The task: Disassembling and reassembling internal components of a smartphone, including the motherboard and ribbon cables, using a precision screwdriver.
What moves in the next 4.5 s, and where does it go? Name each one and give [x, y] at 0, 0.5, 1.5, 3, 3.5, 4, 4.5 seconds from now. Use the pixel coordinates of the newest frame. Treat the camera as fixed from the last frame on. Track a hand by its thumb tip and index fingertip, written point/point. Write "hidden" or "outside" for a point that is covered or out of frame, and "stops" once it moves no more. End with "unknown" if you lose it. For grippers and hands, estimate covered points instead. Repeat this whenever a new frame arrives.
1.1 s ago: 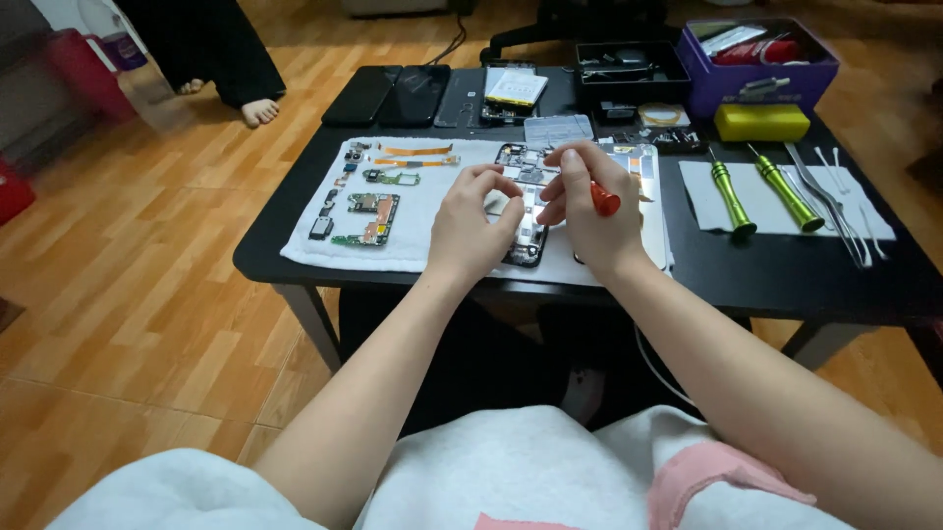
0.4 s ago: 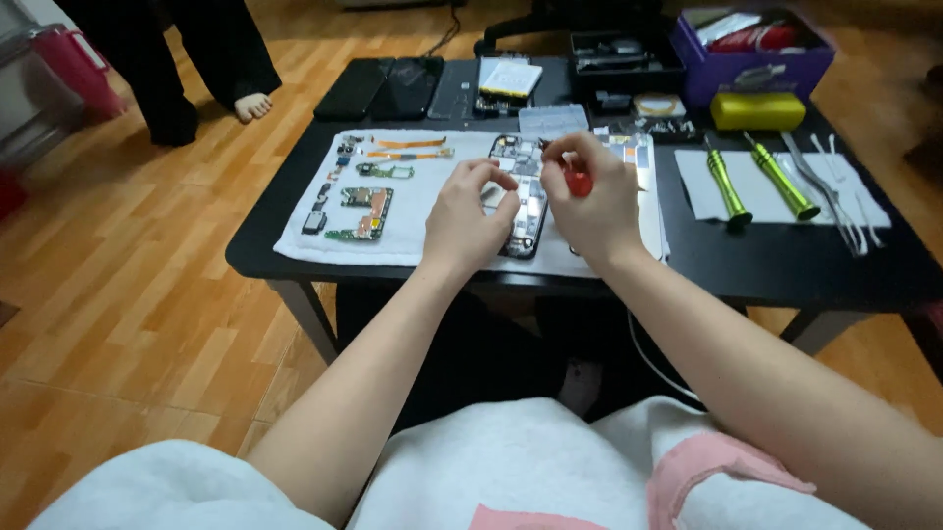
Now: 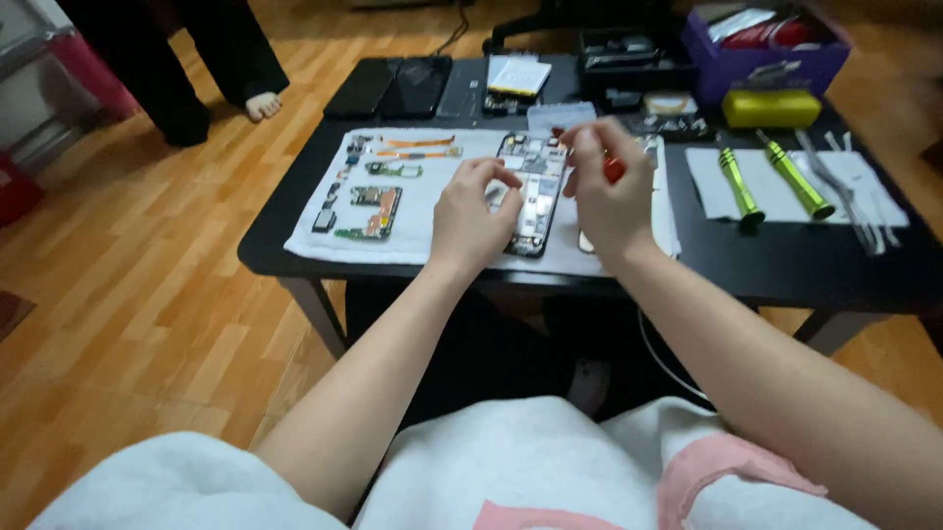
red precision screwdriver: [604, 163] [735, 89] [740, 130] [677, 185] stops
left hand: [512, 193]/[519, 189] [496, 174]/[492, 177] [492, 170]/[494, 182] [492, 186]/[498, 180] [500, 180]/[500, 170] stops
right hand: [590, 130]/[563, 143] [728, 76]/[721, 53] [721, 148]/[718, 128] [538, 202]/[540, 179] [539, 199]/[543, 184] [534, 199]/[541, 187] [533, 214]/[537, 201]

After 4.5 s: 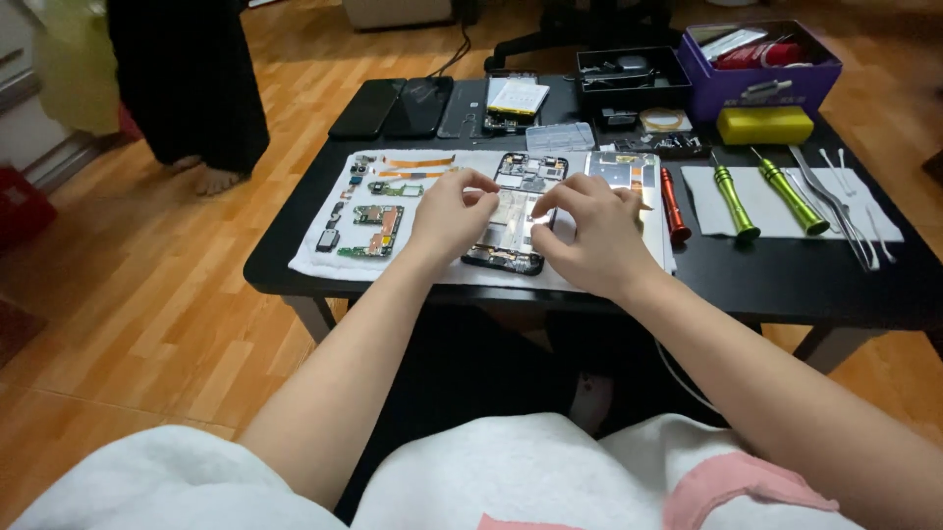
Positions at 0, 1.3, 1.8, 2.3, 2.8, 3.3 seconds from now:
opened smartphone chassis: [517, 213] [528, 221] [538, 218] [526, 207] [522, 162] [534, 125]
left hand: [498, 199]/[498, 190] [522, 174]/[500, 178] [572, 288]/[519, 171] [546, 260]/[490, 138] [523, 196]/[432, 135] [541, 170]/[458, 104]
right hand: [531, 230]/[535, 218] [536, 224]/[540, 210] [535, 208]/[545, 197] [536, 211]/[541, 193] [547, 211]/[556, 174] [603, 193]/[585, 186]

